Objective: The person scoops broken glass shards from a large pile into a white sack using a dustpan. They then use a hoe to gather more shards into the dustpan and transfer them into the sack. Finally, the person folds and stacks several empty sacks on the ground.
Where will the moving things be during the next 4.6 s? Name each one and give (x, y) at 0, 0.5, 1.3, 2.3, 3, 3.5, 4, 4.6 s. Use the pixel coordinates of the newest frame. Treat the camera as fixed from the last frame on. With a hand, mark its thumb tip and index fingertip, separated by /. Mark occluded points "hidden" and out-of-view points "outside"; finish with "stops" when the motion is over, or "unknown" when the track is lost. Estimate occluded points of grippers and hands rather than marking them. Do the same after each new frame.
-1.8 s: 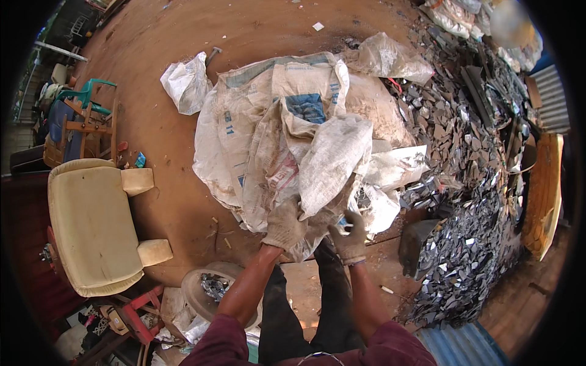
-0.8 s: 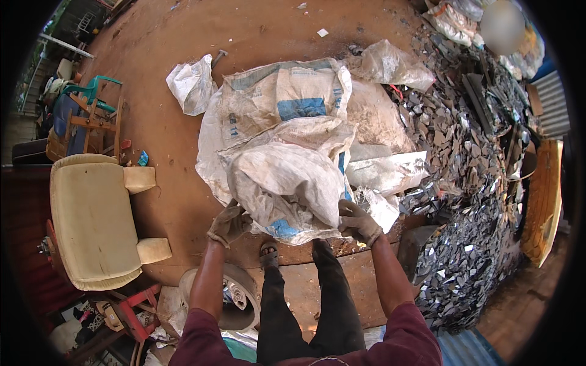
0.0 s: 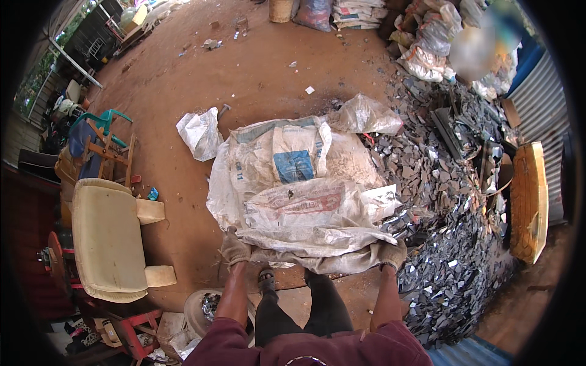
white woven sack with red print: (309, 220) (330, 273) (336, 232) (333, 261) (400, 132) (309, 224) (325, 139) (330, 218)
left hand: (247, 234)/(237, 230) (266, 306)/(277, 286) (262, 255)/(260, 231) (272, 250)/(269, 248) (178, 89)/(178, 82) (217, 244)/(214, 240) (180, 197)/(177, 188) (271, 295)/(272, 283)
right hand: (390, 237)/(392, 242) (379, 265)/(368, 263) (388, 250)/(379, 238) (379, 275)/(384, 261) (530, 191)/(539, 172) (378, 243)/(379, 230) (432, 211)/(437, 199) (400, 271)/(398, 270)

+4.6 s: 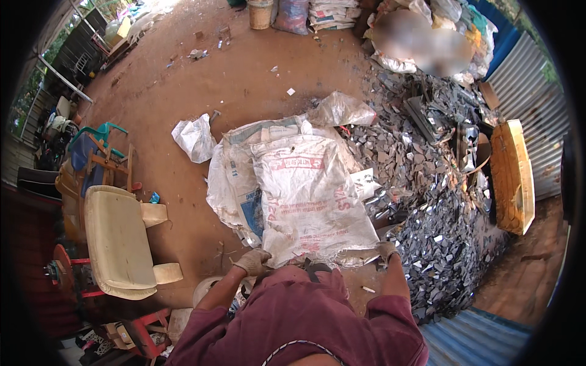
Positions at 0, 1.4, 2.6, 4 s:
white woven sack with red print: (309, 199) (334, 295) (361, 264) (320, 275)
white woven sack with blue print: (245, 183) (245, 183) (245, 183) (288, 199)
left hand: (267, 268)/(267, 258) (292, 237)/(296, 239) (281, 259)/(275, 248) (315, 236)/(308, 225)
right hand: (377, 242)/(376, 241) outside (351, 288)/(364, 282) (301, 262)/(313, 253)

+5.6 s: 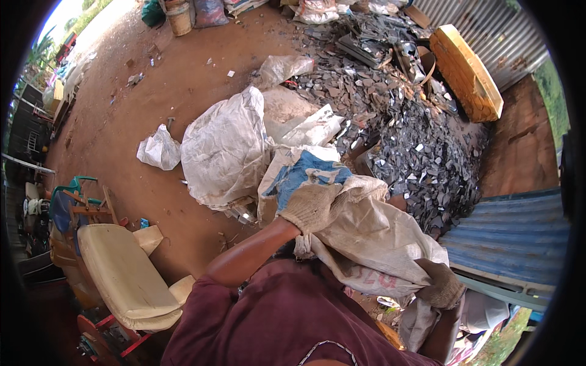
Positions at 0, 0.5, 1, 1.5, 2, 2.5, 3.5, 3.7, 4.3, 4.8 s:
white woven sack with red print: (380, 242) (407, 251) (429, 255) (410, 279) (368, 295) (343, 261) (352, 301) (346, 282) (332, 286) (322, 277)
white woven sack with blue print: (302, 174) (326, 193) (357, 210) (348, 225) (312, 248) (293, 239) (302, 243) (313, 237) (276, 234) (298, 217)
left hand: (343, 197)/(332, 196) (360, 214)/(353, 209) (402, 228)/(393, 218) (383, 259)/(369, 253) (365, 292)/(351, 272) (309, 268)/(289, 264) (321, 269)/(315, 266) (291, 274)/(286, 267) (270, 276)/(260, 271) (264, 299)/(259, 295)
right hand: (414, 291)/(413, 264) (426, 260)/(418, 249) (423, 244)/(418, 237) (390, 281)/(384, 271) (342, 260)/(329, 253) (327, 281)/(320, 265) (366, 319)/(350, 299) (371, 247)/(364, 245) (387, 231)/(382, 224) (382, 231)/(382, 223)

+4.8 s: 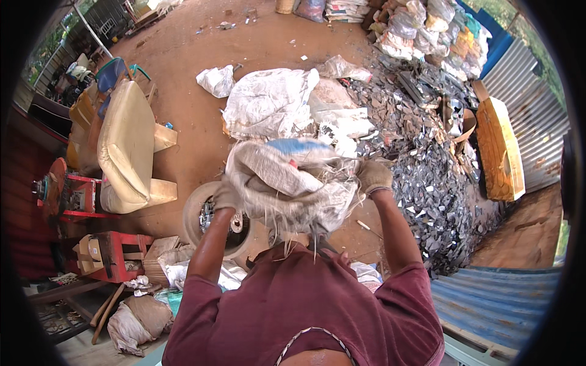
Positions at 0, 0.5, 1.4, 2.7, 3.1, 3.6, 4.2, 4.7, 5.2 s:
white woven sack with red print: (288, 188) (291, 197) (295, 179) (307, 215) (306, 189) (300, 199) (317, 195) (306, 207) (320, 218)
white woven sack with blue print: (298, 148) (311, 169) (326, 150) (313, 183) (322, 170) (288, 169) (310, 168) (318, 178) (340, 177)
left hand: (229, 184)/(227, 183) (230, 189)/(226, 184) (214, 162)/(219, 161) (246, 193)/(239, 188) (271, 153)/(269, 148) (252, 170)/(252, 161) (252, 177)/(248, 172) (251, 224)/(242, 202) (332, 197)/(321, 168)
right hand: (359, 169)/(362, 167) (354, 183)/(359, 173) (361, 184)/(369, 176) (373, 222)/(372, 218) (338, 192)/(356, 154) (368, 205)/(370, 205) (379, 196)/(379, 197) (356, 174)/(363, 172) (354, 185)/(362, 176)

